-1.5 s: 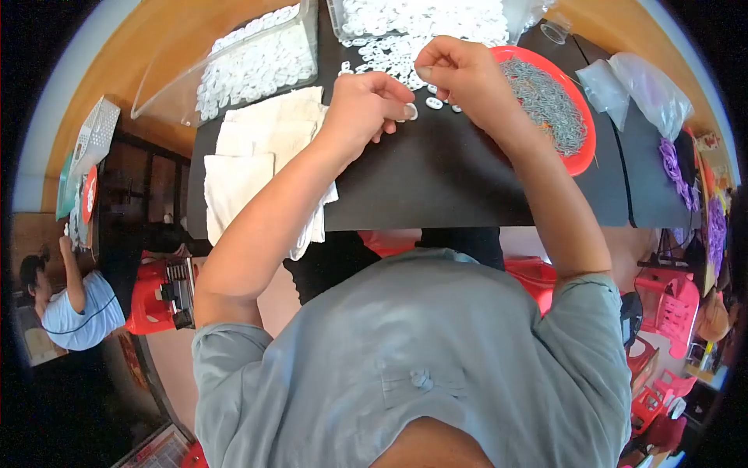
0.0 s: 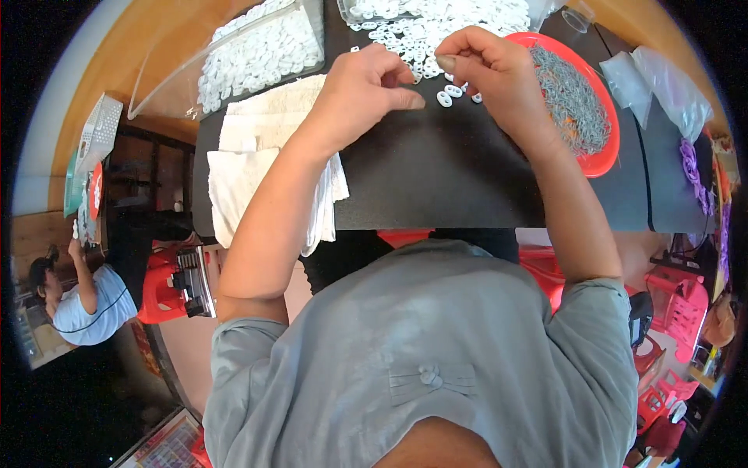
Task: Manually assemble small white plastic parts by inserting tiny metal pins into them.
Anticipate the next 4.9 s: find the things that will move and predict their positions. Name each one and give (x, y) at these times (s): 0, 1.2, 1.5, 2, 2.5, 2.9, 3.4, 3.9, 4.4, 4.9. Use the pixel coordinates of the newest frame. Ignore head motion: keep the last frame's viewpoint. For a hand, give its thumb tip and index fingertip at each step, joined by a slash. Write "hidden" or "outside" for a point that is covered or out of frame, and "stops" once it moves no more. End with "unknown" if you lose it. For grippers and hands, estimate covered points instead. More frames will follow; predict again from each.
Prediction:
left hand: (418, 97)/(407, 83) (419, 70)/(418, 79) (422, 70)/(421, 81) (423, 71)/(417, 82) (421, 74)/(415, 85) (418, 66)/(413, 76) (418, 71)/(417, 80) (417, 75)/(412, 89) (402, 55)/(401, 64) (407, 51)/(407, 61)
right hand: (445, 62)/(440, 56) (434, 66)/(432, 71) (435, 64)/(434, 69) (439, 62)/(437, 67) (426, 66)/(427, 72) (435, 67)/(430, 65) (431, 67)/(429, 68) (426, 71)/(423, 72) (460, 75)/(460, 72) (447, 92)/(450, 81)

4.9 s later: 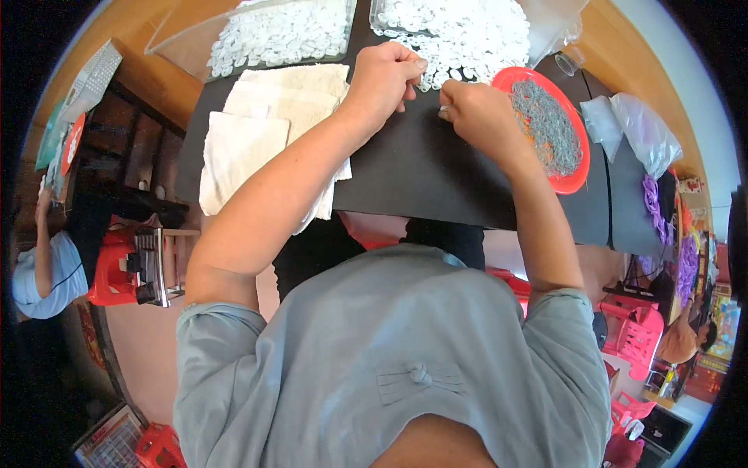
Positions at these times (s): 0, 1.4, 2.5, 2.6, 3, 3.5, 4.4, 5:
small white plastic part: hidden hidden (471, 74) (470, 79) (470, 79) (471, 79) (466, 97) (456, 85)
small white plastic part: (444, 112) (473, 68) (477, 68) (475, 72) (475, 74) (475, 75) hidden hidden
left hand: (424, 64)/(421, 73) (441, 47)/(446, 57) (474, 80)/(472, 60) (477, 86)/(477, 62) (479, 90)/(479, 68) (479, 89)/(479, 67) (473, 84)/(467, 74) (463, 66)/(455, 65)
right hand: (447, 108)/(451, 99) (480, 67)/(474, 69) (487, 69)/(480, 76) (486, 70)/(479, 80) (488, 73)/(481, 87) (488, 73)/(481, 83) (480, 76)/(472, 90) (472, 77)/(461, 80)

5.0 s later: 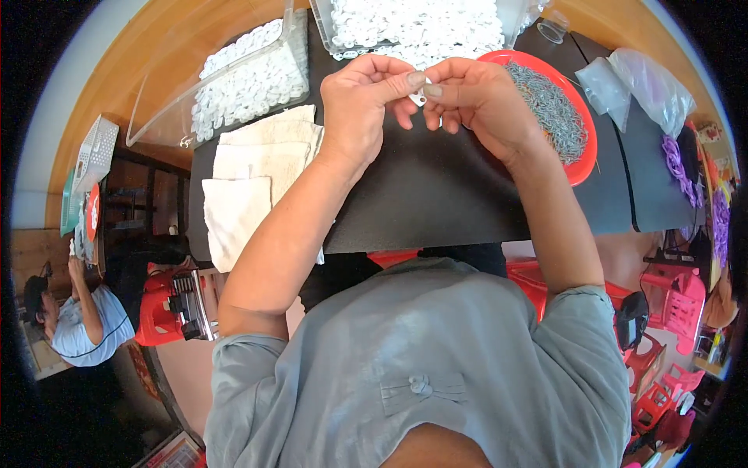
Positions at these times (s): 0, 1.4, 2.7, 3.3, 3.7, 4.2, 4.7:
small white plastic part: (418, 96) (422, 81) hidden hidden hidden (397, 106) hidden
left hand: (418, 73)/(412, 73) (415, 78)/(418, 85) (418, 85)/(420, 95) (392, 75)/(393, 86) (407, 85)/(407, 97) (398, 63)/(413, 79) (369, 43)/(406, 61)
right hand: (432, 83)/(423, 88) (442, 68)/(436, 74) (433, 75)/(428, 81) (412, 135)/(416, 129) (428, 87)/(420, 80) (435, 83)/(435, 77) (415, 101)/(399, 93)

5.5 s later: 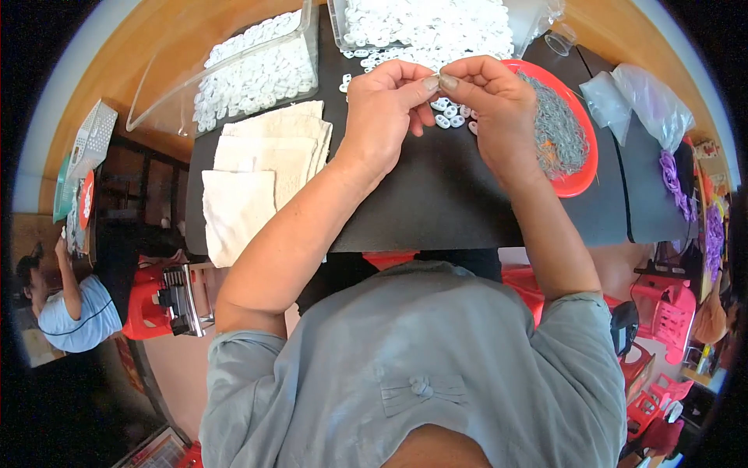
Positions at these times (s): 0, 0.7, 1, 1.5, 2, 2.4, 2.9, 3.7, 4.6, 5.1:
left hand: (436, 81)/(436, 83) (429, 79)/(430, 83) (429, 84)/(430, 89) (420, 79)/(422, 84) (429, 84)/(428, 90) (430, 85)/(430, 93) (420, 91)/(416, 101) (424, 85)/(421, 94) (387, 61)/(388, 66) (386, 58)/(389, 64)
right hand: (450, 79)/(445, 70) (447, 81)/(447, 86) (442, 85)/(445, 88) (441, 83)/(441, 78) (447, 84)/(447, 79) (441, 86)/(445, 84) (433, 87)/(432, 88) (438, 83)/(437, 75) (441, 79)/(437, 72) (430, 117)/(421, 110)

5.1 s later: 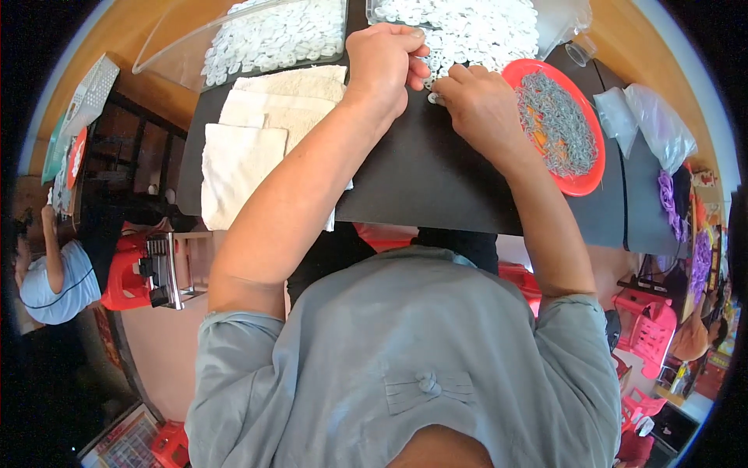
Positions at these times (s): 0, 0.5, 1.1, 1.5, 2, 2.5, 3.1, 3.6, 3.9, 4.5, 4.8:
small white plastic part: hidden (429, 106) (460, 70) (484, 61) (479, 64) (466, 66) (481, 68) stops
left hand: (420, 33)/(421, 40) (432, 43)/(432, 49) (437, 47)/(436, 52) (455, 59)/(454, 66) (460, 60)/(458, 65) (460, 63)/(457, 69) (480, 77)/(480, 59) (477, 88)/(481, 65) (477, 90)/(481, 66) (482, 93)/(485, 63) (483, 96)/(478, 68)
right hand: (451, 99)/(444, 91) (439, 108)/(441, 99) (463, 79)/(459, 77) (493, 58)/(483, 64) (488, 61)/(480, 65) (481, 64)/(472, 67) (493, 68)/(484, 75) (491, 75)/(483, 81) (488, 73)/(482, 84) (495, 67)/(486, 79) (493, 68)/(485, 83)

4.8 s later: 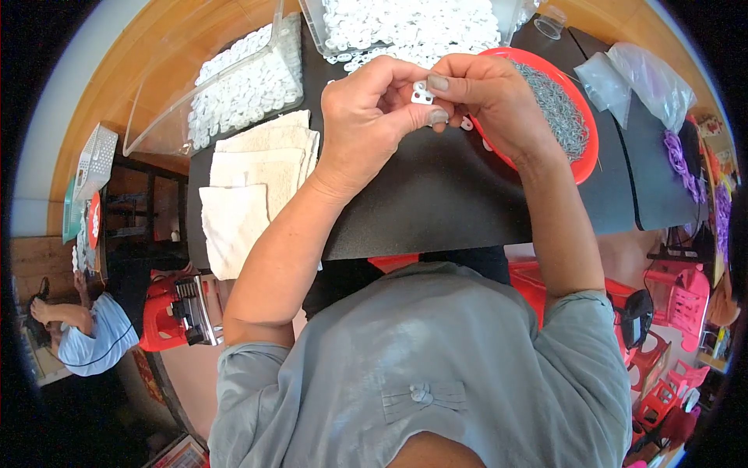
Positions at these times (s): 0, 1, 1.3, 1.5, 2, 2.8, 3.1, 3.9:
left hand: (435, 110)/(421, 82) (440, 110)/(421, 91) (438, 107)/(418, 87) (437, 108)/(418, 89) (448, 117)/(424, 91) (438, 110)/(414, 96) (440, 102)/(421, 87) (437, 105)/(427, 86)

